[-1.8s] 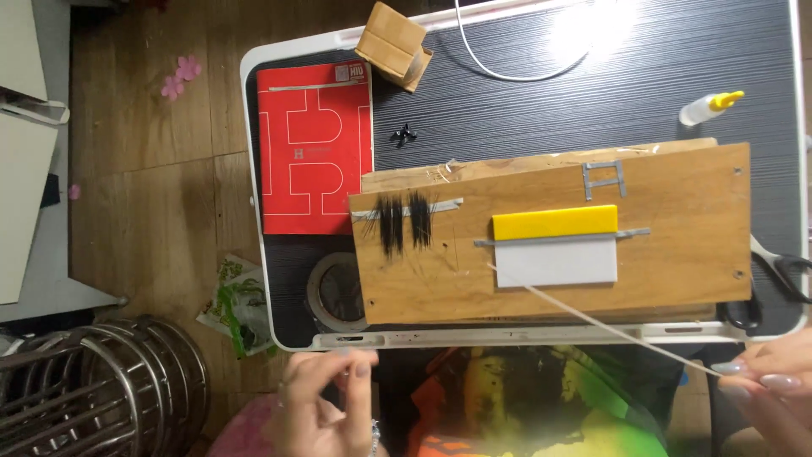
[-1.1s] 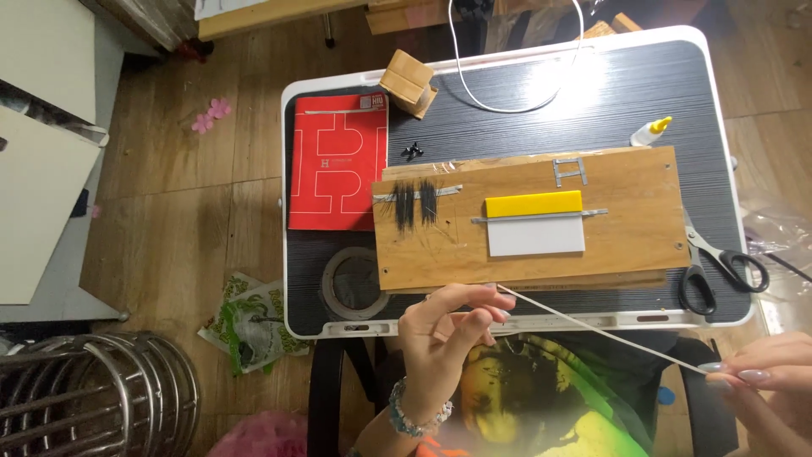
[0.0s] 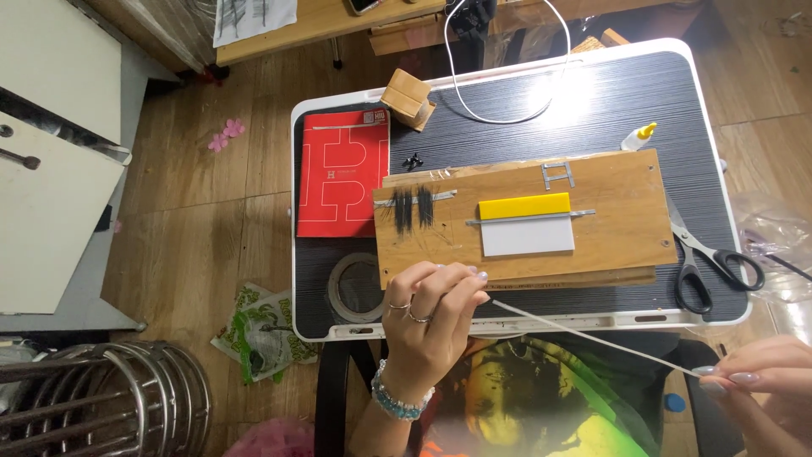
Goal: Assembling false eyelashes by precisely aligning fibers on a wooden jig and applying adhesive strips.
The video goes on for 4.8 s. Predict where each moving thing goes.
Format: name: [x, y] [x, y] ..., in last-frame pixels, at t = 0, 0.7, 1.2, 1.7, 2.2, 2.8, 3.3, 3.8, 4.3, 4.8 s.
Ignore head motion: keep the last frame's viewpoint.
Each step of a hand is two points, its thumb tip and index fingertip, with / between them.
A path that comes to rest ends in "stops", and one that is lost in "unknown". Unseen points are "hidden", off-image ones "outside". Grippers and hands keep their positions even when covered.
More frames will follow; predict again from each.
thin white adhesive strip: [599, 339] [600, 342] [593, 339] [585, 332] [565, 290] [562, 236] [547, 229] [542, 212] [547, 208] [543, 214]
left hand: [483, 289]/[482, 279] [500, 308]/[493, 302] [474, 308]/[474, 311] [380, 274]/[321, 257] [489, 268]/[493, 259] [479, 239]/[477, 229] [471, 220]/[466, 217] [476, 211]/[467, 209] [471, 214]/[456, 207] [471, 214]/[453, 207]
right hand: [710, 380]/[736, 372] [704, 373]/[734, 369] [721, 388]/[737, 368] [692, 354]/[721, 359] [638, 316]/[660, 302] [621, 249]/[636, 239] [614, 242]/[631, 227] [598, 217]/[616, 208] [593, 207]/[614, 201] [592, 227]/[615, 204]

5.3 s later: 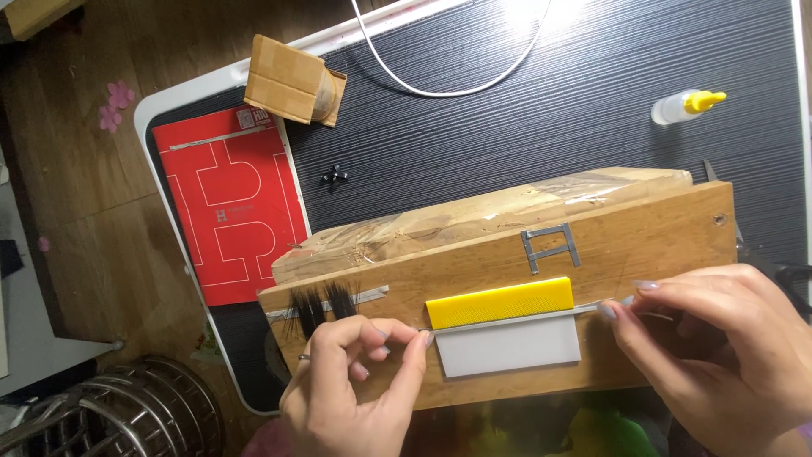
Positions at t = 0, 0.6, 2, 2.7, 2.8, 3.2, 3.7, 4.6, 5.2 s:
left hand: [414, 324]/[381, 346] [411, 325]/[380, 346] [405, 334]/[376, 335] [412, 339]/[376, 341] [411, 338]/[373, 343] [371, 342]/[339, 359] [516, 409]/[500, 373] [645, 439]/[604, 344] [675, 452]/[595, 373]
right hand: [608, 300]/[648, 288] [608, 300]/[646, 287] [608, 300]/[646, 288] [611, 298]/[648, 288] [611, 299]/[648, 287] [611, 297]/[645, 285] [616, 290]/[646, 292] [618, 295]/[646, 293] [649, 291]/[691, 290]

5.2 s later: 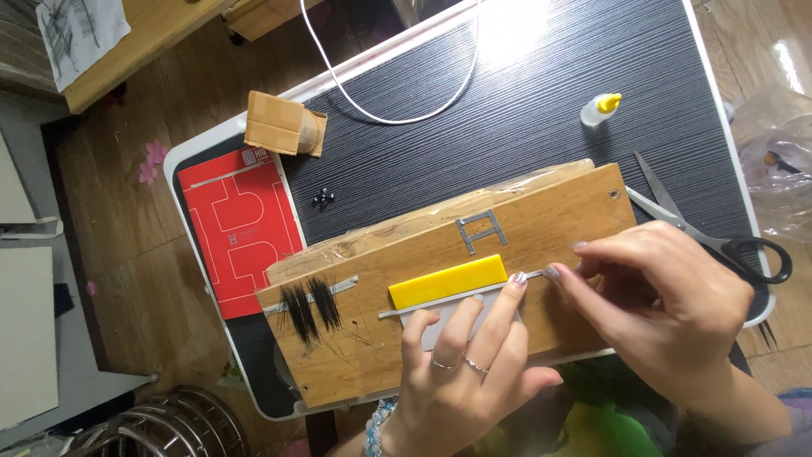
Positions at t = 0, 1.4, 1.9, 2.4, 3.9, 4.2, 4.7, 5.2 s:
left hand: [560, 380]/[514, 332] [568, 381]/[518, 333] [558, 378]/[511, 339] [555, 377]/[509, 342] outside outside outside outside
right hand: [555, 260]/[583, 254] [578, 229]/[545, 212] [558, 243]/[547, 246] [615, 252]/[605, 251] outside [537, 407]/[551, 368] [547, 364]/[577, 314] [480, 382]/[476, 352]

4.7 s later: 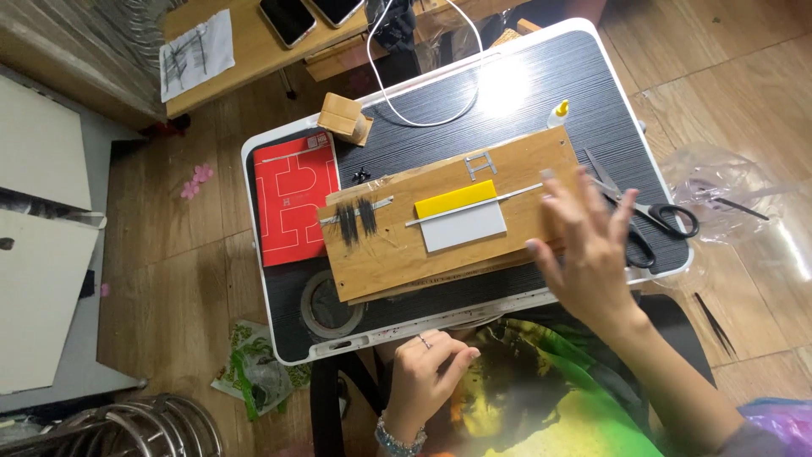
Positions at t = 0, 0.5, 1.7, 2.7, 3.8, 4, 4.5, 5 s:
left hand: [477, 348]/[465, 361] [472, 345]/[459, 357] [444, 342]/[435, 351] [402, 268]/[401, 259] [403, 258]/[399, 252] [402, 249]/[398, 240] [434, 246]/[415, 224] [441, 248]/[416, 229]
right hand: [525, 241]/[543, 197] [479, 256]/[478, 227] [442, 275]/[437, 260] [537, 200]/[534, 178] [524, 207]/[523, 191] [523, 181]/[520, 177] [556, 185]/[552, 181] [557, 185]/[549, 178]

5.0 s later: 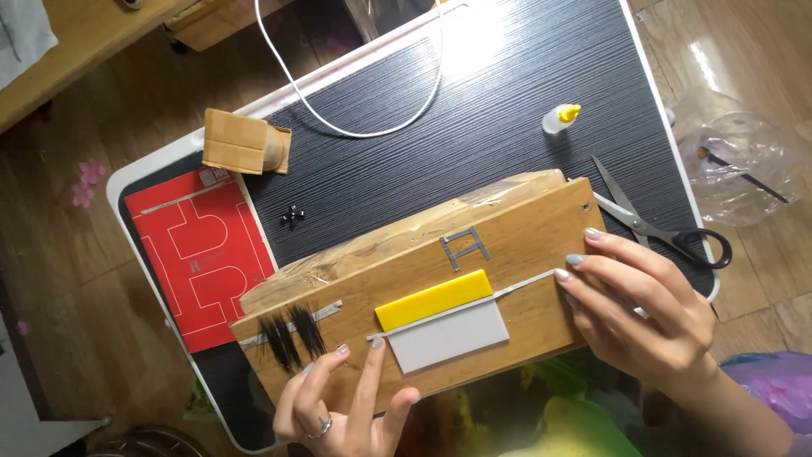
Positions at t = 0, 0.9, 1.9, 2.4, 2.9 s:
right hand: [578, 293]/[563, 274] [573, 296]/[557, 272] [569, 286]/[557, 263] [641, 320]/[619, 290] [711, 295]/[715, 284]

